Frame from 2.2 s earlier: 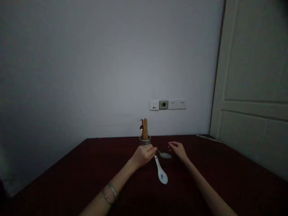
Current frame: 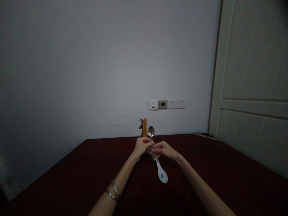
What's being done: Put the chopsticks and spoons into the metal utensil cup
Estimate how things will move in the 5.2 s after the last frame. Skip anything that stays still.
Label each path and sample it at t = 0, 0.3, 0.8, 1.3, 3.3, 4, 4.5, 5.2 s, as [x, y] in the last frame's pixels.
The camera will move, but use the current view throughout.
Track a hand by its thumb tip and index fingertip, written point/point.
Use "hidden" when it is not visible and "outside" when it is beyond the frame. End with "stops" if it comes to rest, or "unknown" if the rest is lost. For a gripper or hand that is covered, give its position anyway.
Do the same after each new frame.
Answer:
short metal spoon: [153, 140] [154, 140] [156, 135] [155, 137] [146, 127] [144, 134] stops
left hand: [155, 142]/[152, 143] [152, 140]/[152, 142] [156, 150]/[155, 154] [155, 149]/[154, 156] [137, 134]/[138, 134] [138, 136]/[140, 134] [140, 136]/[142, 136] [141, 136]/[143, 137]
right hand: [153, 151]/[150, 153] [154, 148]/[151, 150] [154, 142]/[152, 142] [155, 137]/[155, 135] [147, 124]/[148, 125] [145, 133]/[146, 135] [145, 135]/[146, 136] [145, 137]/[148, 137]

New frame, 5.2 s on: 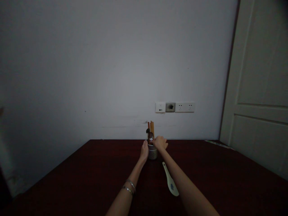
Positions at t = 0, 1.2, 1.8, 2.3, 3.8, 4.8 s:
white ceramic soup spoon: [170, 181] [170, 181] [170, 181] [170, 181] [167, 150] [157, 142]
left hand: [147, 140]/[150, 141] [147, 140]/[150, 140] [134, 137]/[138, 136] [132, 139]/[137, 141] [159, 160]/[160, 163] [151, 135]/[151, 137]

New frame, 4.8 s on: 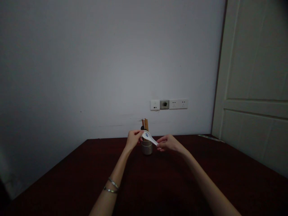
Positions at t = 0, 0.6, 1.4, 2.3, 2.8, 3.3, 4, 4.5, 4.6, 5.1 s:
white ceramic soup spoon: [149, 138] [149, 141] [152, 138] [157, 141] [150, 127] [149, 136] [149, 139] stops
left hand: [144, 131]/[145, 133] [147, 132]/[147, 131] [154, 138]/[152, 143] [155, 140]/[153, 142] [147, 139]/[141, 135] [145, 138]/[142, 136] [145, 139]/[141, 136] [144, 138]/[142, 136] [144, 139]/[142, 136] [141, 138]/[140, 136]
right hand: [157, 147]/[156, 145] [148, 153]/[148, 151] [154, 144]/[154, 145] [159, 130]/[159, 132] [152, 119]/[151, 120] [150, 130]/[150, 131] [149, 135]/[149, 136] [150, 136]/[149, 135] [150, 135]/[150, 134] [162, 139]/[161, 139]

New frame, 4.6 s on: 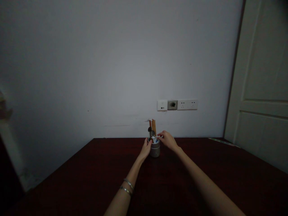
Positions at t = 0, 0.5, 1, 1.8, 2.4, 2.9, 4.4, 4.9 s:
short metal spoon: [153, 136] [153, 136] [153, 136] [153, 136] [152, 136] [152, 137] [101, 144] [100, 145]
white ceramic soup spoon: [156, 141] [156, 141] [156, 141] [156, 141] [156, 140] [156, 141] [104, 150] [104, 151]
metal utensil cup: [155, 149] [155, 149] [155, 149] [155, 149] [155, 149] [155, 149] [102, 160] [102, 160]
long-handled metal spoon: [150, 131] [150, 131] [150, 131] [150, 131] [150, 131] [150, 132] [98, 140] [98, 141]
bunch of wooden chopsticks: [153, 127] [153, 127] [153, 127] [153, 127] [154, 127] [153, 128] [103, 135] [102, 137]
right hand: [158, 137]/[157, 136] [170, 142]/[169, 141] [186, 156]/[184, 152] [191, 165]/[190, 161] [191, 166]/[190, 161] [192, 166]/[190, 161] [191, 167]/[191, 162] [192, 168]/[192, 163]

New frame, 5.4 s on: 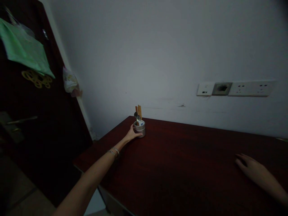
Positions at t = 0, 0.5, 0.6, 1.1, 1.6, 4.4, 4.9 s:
white ceramic soup spoon: [142, 124] [142, 124] [142, 124] [142, 124] [142, 124] [155, 121] [154, 115]
left hand: [141, 134]/[136, 124] [127, 121]/[127, 120] [126, 120]/[127, 120] [131, 123]/[132, 123] [131, 121]/[133, 120] unknown

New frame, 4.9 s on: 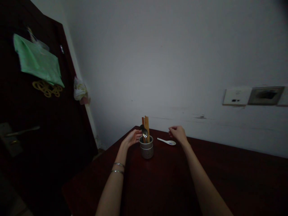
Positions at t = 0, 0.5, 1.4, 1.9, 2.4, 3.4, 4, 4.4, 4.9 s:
long-handled metal spoon: [142, 129] [142, 129] [142, 134] [136, 124] [140, 124] [169, 159] [168, 173] stops
left hand: [140, 130]/[142, 133] [142, 135]/[143, 134] [141, 125]/[141, 127] [131, 114]/[132, 116] [136, 113]/[136, 115] [140, 124]/[140, 125] [148, 132]/[146, 130] [147, 135]/[146, 133] [146, 135]/[143, 135]
right hand: [169, 129]/[168, 130] [146, 144]/[146, 135] [144, 144]/[143, 138] [144, 144]/[143, 137] [153, 123]/[153, 122] [165, 153]/[167, 155] [163, 172]/[168, 173] [163, 174]/[168, 174] [160, 148]/[161, 148]

